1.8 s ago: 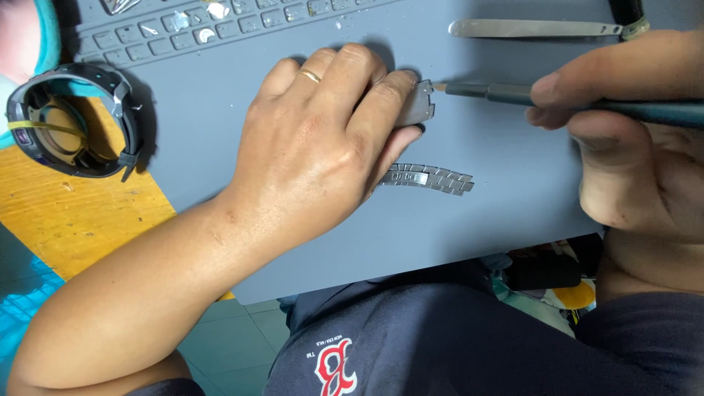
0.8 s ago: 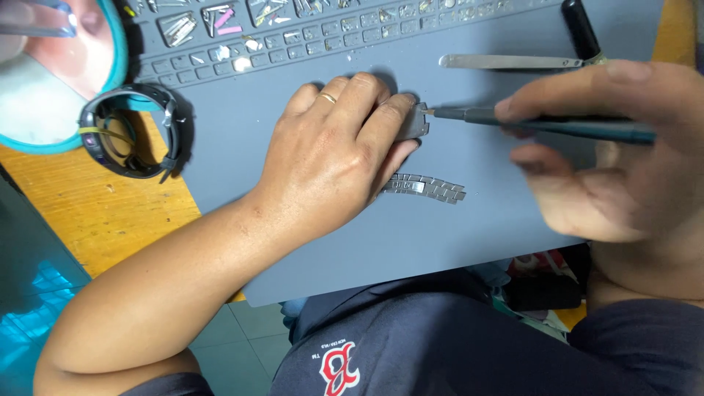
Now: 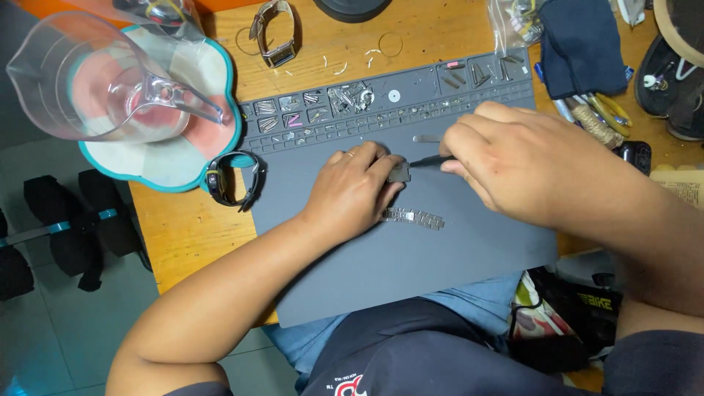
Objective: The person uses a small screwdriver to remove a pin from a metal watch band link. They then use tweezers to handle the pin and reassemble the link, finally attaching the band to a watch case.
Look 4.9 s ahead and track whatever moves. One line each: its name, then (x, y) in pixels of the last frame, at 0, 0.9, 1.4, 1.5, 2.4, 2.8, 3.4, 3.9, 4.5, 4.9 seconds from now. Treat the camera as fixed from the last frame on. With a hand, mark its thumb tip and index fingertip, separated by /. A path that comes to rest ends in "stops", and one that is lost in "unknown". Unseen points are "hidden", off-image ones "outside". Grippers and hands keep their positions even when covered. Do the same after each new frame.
dark precision screwdriver: (438, 160) (434, 163) (433, 162) (431, 161) (480, 151) (484, 179) (496, 168) (476, 223) (459, 201) (447, 187)
left hand: (399, 184)/(399, 159) (398, 188)/(397, 164) (398, 188)/(397, 164) (398, 188)/(397, 164) (390, 180)/(402, 156) (403, 189)/(412, 144) (392, 174)/(413, 147) (398, 157)/(408, 142) (393, 155)/(401, 143) (385, 168)/(398, 151)
right hand: (450, 170)/(472, 157) (438, 173)/(464, 155) (432, 168)/(481, 157) (429, 167)/(478, 156) (488, 140)/(489, 98) (491, 165)/(462, 141) (487, 164)/(468, 165) (464, 224)/(469, 217) (460, 220)/(468, 225) (438, 174)/(448, 177)

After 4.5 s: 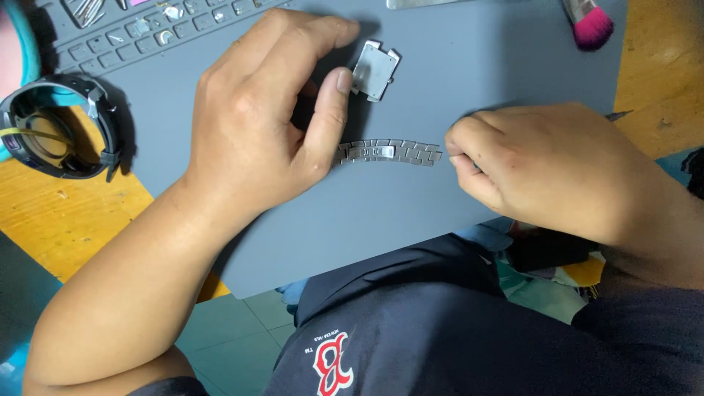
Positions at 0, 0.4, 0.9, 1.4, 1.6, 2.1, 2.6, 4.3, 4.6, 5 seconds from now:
dark precision screwdriver: (472, 126) (452, 103) (433, 74) (431, 69) (445, 74) hidden hidden (539, 74) (515, 76) (504, 75)
left hand: (338, 68)/(352, 32) (328, 93)/(351, 51) (300, 83)/(348, 30) (298, 69)/(353, 20) (300, 66)/(353, 22) (300, 66)/(350, 25) (297, 67)/(347, 27) (355, 81)/(328, 40) (355, 85)/(334, 39) (352, 87)/(332, 43)
right hand: (472, 152)/(484, 160) (438, 78)/(456, 84) (416, 39)/(422, 59) (408, 57)/(415, 53) (405, 45)/(411, 52) (410, 52)/(397, 43) (405, 60)/(394, 43) (641, 100)/(608, 83) (581, 95)/(540, 78) (554, 107)/(520, 76)

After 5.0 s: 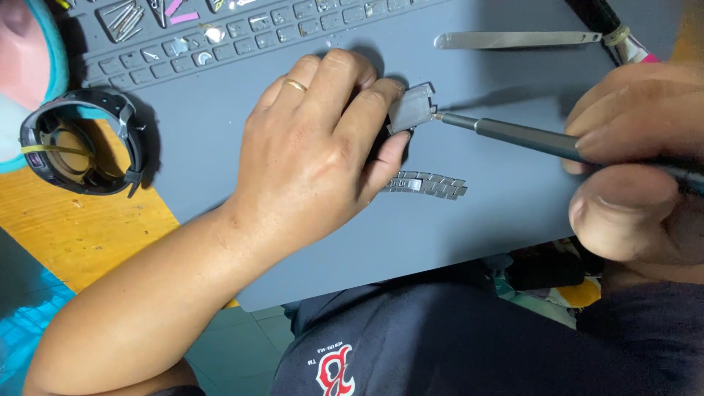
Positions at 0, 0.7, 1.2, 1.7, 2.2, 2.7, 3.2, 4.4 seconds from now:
dark precision screwdriver: (567, 146) (556, 165) (552, 150) (545, 159) (543, 152) (539, 162) (541, 154) (548, 147)
right hand: (623, 194)/(578, 144) (564, 178)/(566, 140) (534, 179)/(550, 153) (514, 187)/(568, 135) (526, 178)/(559, 133) (541, 183)/(518, 140) (498, 178)/(542, 156) (512, 159)/(541, 126)

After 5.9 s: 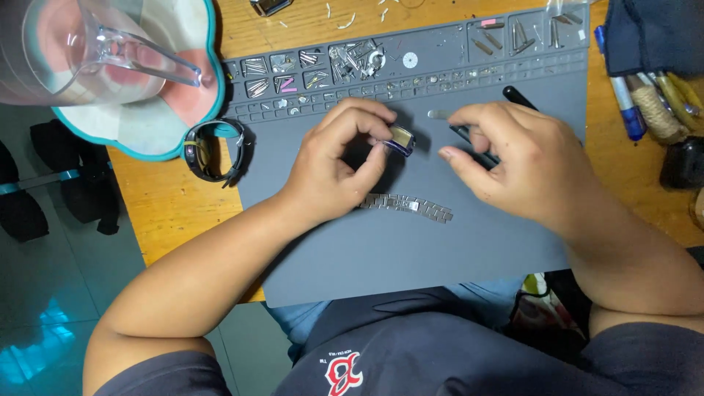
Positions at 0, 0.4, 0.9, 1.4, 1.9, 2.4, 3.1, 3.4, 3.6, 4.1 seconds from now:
dark precision screwdriver: (475, 147) (468, 140) (519, 187) stops
rectangular metal watch case with purple trim: (398, 140) (378, 126) (361, 125) (366, 125) (365, 120) (359, 115) (373, 133) (374, 132) (374, 134) (362, 130)
metal link watch band: (406, 205) (406, 205) (372, 200) (363, 201) (404, 197) (417, 175) (416, 179) (415, 178) (415, 181) (411, 175)
left hand: (381, 144)/(386, 139) (370, 129)/(370, 112) (352, 120)/(366, 97) (356, 118)/(375, 99) (355, 115)/(373, 93) (356, 121)/(353, 94) (376, 142)/(380, 115) (378, 141)/(381, 111) (377, 146)/(382, 114) (370, 140)/(368, 114)
right hand: (448, 149)/(457, 126) (444, 134)/(450, 114) (383, 211)/(399, 201) (337, 229)/(341, 205) (368, 190)/(373, 176) (393, 149)/(410, 117) (386, 149)/(404, 121) (392, 144)/(402, 116) (392, 146)/(393, 119) (394, 152)/(398, 106)

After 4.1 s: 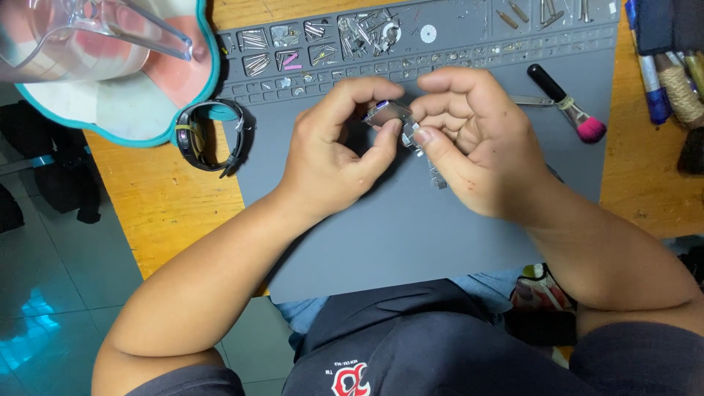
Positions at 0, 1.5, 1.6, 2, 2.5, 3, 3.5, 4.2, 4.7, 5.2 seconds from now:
rectangular metal watch case with purple trim: (386, 113) (410, 157) (363, 109) (393, 117) (409, 139) (428, 132) (420, 124) (403, 126) (401, 132) (414, 146)
metal link watch band: (429, 162) (416, 110) (419, 153) (447, 153) (444, 137) (451, 131) (425, 142) (433, 123) (440, 111) (429, 146)
left hand: (395, 125)/(394, 94) (409, 162)/(404, 155) (374, 122)/(359, 98) (395, 130)/(379, 94) (395, 146)/(417, 111) (416, 153)/(430, 108) (408, 142)/(425, 97) (406, 145)/(415, 94) (400, 150)/(397, 76) (407, 158)/(415, 99)
right hand: (418, 138)/(425, 85) (431, 120)/(432, 117) (414, 164)/(412, 141) (414, 166)/(422, 152) (427, 144)/(440, 119) (442, 135)/(452, 124) (456, 123)/(460, 105) (424, 144)/(430, 108) (447, 115)/(439, 91) (438, 108)/(490, 73)

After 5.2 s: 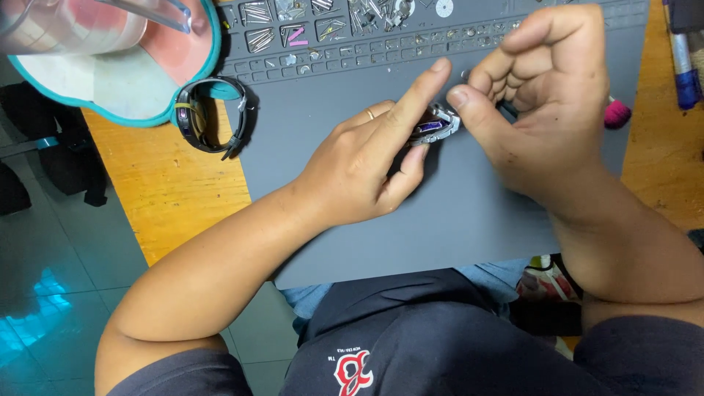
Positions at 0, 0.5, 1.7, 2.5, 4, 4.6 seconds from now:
rectangular metal watch case with purple trim: (429, 128) (424, 109) (410, 121) (448, 119) (444, 141) (440, 144)
metal link watch band: (445, 128) (434, 115) (389, 135) (398, 127) (385, 142) (381, 142)
left hand: (420, 141)/(432, 75) (414, 124)/(418, 64) (408, 139)/(450, 116) (419, 124)/(411, 52) (411, 150)/(424, 152) (406, 150)/(409, 158)
right hand: (455, 87)/(516, 46) (437, 111)/(428, 82) (440, 113)/(431, 108) (436, 136)/(433, 97) (450, 155)/(439, 131) (444, 139)/(436, 131)

